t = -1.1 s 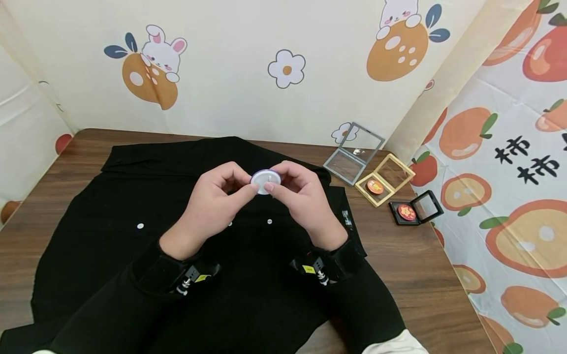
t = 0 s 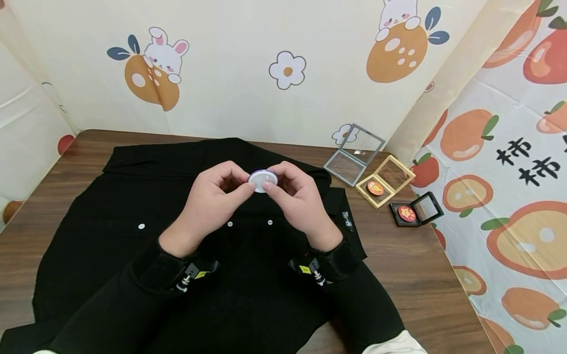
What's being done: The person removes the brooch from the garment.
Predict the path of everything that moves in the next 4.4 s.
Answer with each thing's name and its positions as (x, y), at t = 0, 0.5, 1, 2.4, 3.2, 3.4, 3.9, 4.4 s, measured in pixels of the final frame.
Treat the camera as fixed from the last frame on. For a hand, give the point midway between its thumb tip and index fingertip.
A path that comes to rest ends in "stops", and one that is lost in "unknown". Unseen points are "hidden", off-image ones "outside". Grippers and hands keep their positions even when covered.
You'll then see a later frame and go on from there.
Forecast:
round purple brooch: (262, 181) (261, 183) (265, 187) (273, 197) (314, 168) (329, 160) (348, 158) (343, 165)
left hand: (252, 185) (250, 184) (254, 187) (233, 196) (228, 202) stops
right hand: (264, 181) (261, 183) (266, 183) (273, 199) (313, 172) (329, 165) (349, 162) (347, 163)

